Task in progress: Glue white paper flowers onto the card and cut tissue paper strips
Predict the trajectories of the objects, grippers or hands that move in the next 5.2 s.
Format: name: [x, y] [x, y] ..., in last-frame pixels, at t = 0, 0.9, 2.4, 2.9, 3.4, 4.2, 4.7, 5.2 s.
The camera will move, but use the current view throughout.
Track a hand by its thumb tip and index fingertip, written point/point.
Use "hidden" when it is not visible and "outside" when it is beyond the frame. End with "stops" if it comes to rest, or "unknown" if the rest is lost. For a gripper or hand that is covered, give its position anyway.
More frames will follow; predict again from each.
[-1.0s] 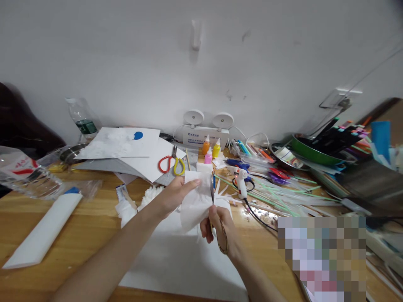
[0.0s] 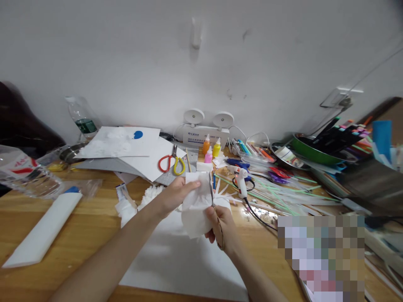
white tissue paper sheet: [197, 203] [187, 188] [174, 177] [173, 176] [172, 175] [179, 181] [183, 180] [189, 175]
gold-handled scissors: [213, 207] [214, 204] [201, 212] [199, 212] [197, 212] [201, 214] [205, 212] [209, 210]
left hand: [201, 182]/[201, 187] [188, 168]/[197, 169] [168, 155]/[179, 151] [167, 153]/[177, 150] [166, 153]/[175, 150] [178, 159]/[188, 156] [184, 163]/[191, 162] [194, 181]/[194, 167]
right hand: [205, 205]/[205, 223] [213, 203]/[199, 220] [194, 219]/[191, 230] [192, 222]/[192, 232] [188, 222]/[193, 234] [197, 220]/[190, 230] [207, 215]/[190, 230] [210, 211]/[192, 226]

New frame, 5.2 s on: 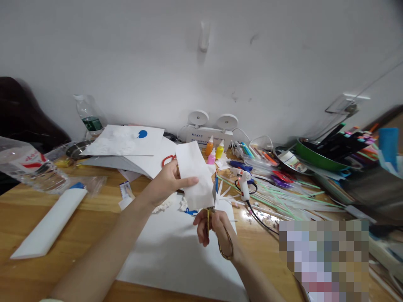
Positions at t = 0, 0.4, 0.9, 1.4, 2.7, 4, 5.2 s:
white tissue paper sheet: [195, 175] [197, 176] [196, 181] [196, 183] [192, 178] [199, 184] [201, 188]
left hand: [200, 181]/[199, 167] [202, 180]/[201, 168] [203, 188]/[201, 180] [202, 191]/[199, 183] [195, 166]/[194, 176] [204, 177]/[198, 192] [205, 177]/[198, 193]
right hand: [215, 211]/[195, 225] [210, 210]/[195, 223] [208, 208]/[196, 222] [205, 208]/[197, 226] [202, 210]/[198, 224] [209, 207]/[200, 221] [213, 207]/[202, 228]

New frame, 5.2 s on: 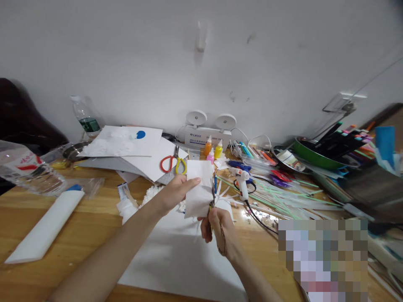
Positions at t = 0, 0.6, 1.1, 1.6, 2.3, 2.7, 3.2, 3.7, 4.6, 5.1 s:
white tissue paper sheet: [199, 189] [202, 194] [202, 193] [201, 193] [202, 199] [202, 202] [202, 201] [198, 196] [173, 172] [180, 177]
gold-handled scissors: [213, 206] [216, 206] [216, 207] [215, 206] [215, 206] [216, 204] [217, 203] [217, 201] [200, 217] [202, 215]
left hand: [203, 178]/[196, 194] [206, 188]/[199, 206] [206, 187]/[196, 204] [202, 175]/[196, 188] unknown
right hand: [211, 208]/[200, 229] [211, 206]/[201, 222] [209, 206]/[201, 221] [208, 206]/[202, 221] [212, 206]/[207, 228] [214, 204]/[209, 227] [212, 204]/[209, 229] [217, 201]/[205, 220] [196, 228]/[188, 228] [195, 221]/[191, 225]

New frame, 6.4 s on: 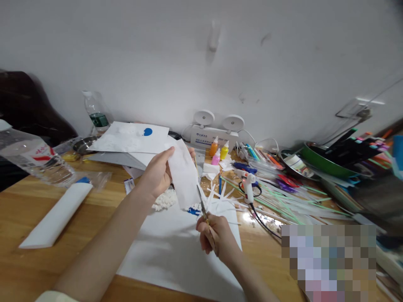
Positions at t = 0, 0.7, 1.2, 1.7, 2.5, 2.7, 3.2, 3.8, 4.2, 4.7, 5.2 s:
white tissue paper sheet: [184, 174] [192, 179] [200, 178] [201, 178] [203, 176] [203, 176] [201, 177] [203, 184] [204, 186] stops
gold-handled scissors: [205, 214] [208, 216] [214, 211] [214, 211] [215, 210] [216, 210] [215, 210] [216, 210] [215, 208] stops
left hand: [176, 149]/[187, 146] [188, 156]/[199, 155] [209, 182]/[209, 170] [208, 184]/[205, 167] [209, 184]/[207, 167] [209, 185]/[206, 168] [210, 179]/[206, 167] [210, 179]/[210, 184] [213, 191]/[210, 186] [213, 195]/[210, 190] [214, 189]/[205, 190]
right hand: [195, 221]/[198, 233] [207, 220]/[196, 230] [215, 212]/[199, 226] [212, 211]/[201, 225] [211, 212]/[201, 224] [210, 212]/[201, 223] [207, 212]/[201, 224] [212, 211]/[201, 225] [212, 210]/[208, 234] [213, 208]/[209, 232] [212, 208]/[209, 231]

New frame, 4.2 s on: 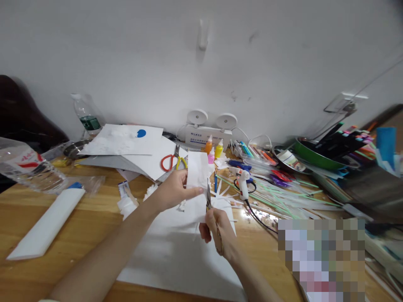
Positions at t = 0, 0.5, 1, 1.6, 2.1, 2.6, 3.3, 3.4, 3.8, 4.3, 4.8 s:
white tissue paper sheet: [197, 186] [197, 189] [198, 189] [197, 186] [196, 185] [200, 191] [200, 191] [199, 192] [201, 198] stops
left hand: [206, 191]/[203, 185] [206, 194]/[204, 189] [207, 188]/[198, 190] [201, 175]/[190, 189] [200, 170]/[199, 184] [204, 177]/[196, 193] [204, 178]/[201, 195] [204, 176]/[205, 191] [208, 180]/[217, 192] stops
right hand: [206, 210]/[203, 234] [207, 208]/[204, 231] [206, 208]/[204, 230] [204, 208]/[202, 229] [202, 209]/[199, 225] [207, 206]/[203, 226] [206, 207]/[205, 227] [205, 209]/[204, 230] [209, 206]/[206, 231] [209, 206]/[206, 224] [208, 206]/[205, 225]

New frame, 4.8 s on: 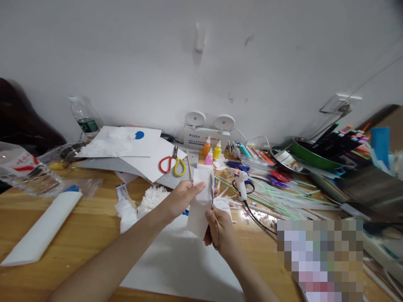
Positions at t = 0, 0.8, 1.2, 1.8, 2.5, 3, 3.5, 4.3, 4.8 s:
white tissue paper sheet: [200, 201] [199, 211] [196, 199] [173, 171] [175, 173] [161, 162] [165, 164] [174, 171] [167, 169]
gold-handled scissors: [212, 207] [214, 205] [215, 202] [200, 214] [199, 215] [221, 206] [301, 234] [255, 225] [195, 211]
left hand: [207, 184]/[216, 193] [211, 191]/[209, 210] [205, 183]/[206, 199] [166, 151]/[178, 147] [170, 154]/[181, 150] [152, 144]/[163, 139] [157, 146]/[169, 142] [166, 150]/[178, 146] [159, 148]/[172, 144]
right hand: [206, 207]/[203, 227] [209, 204]/[207, 225] [214, 202]/[203, 219] [196, 220]/[192, 231] [193, 221]/[190, 230] [247, 201]/[208, 229] [290, 233]/[289, 249] [262, 234]/[237, 235] [185, 216]/[185, 213]

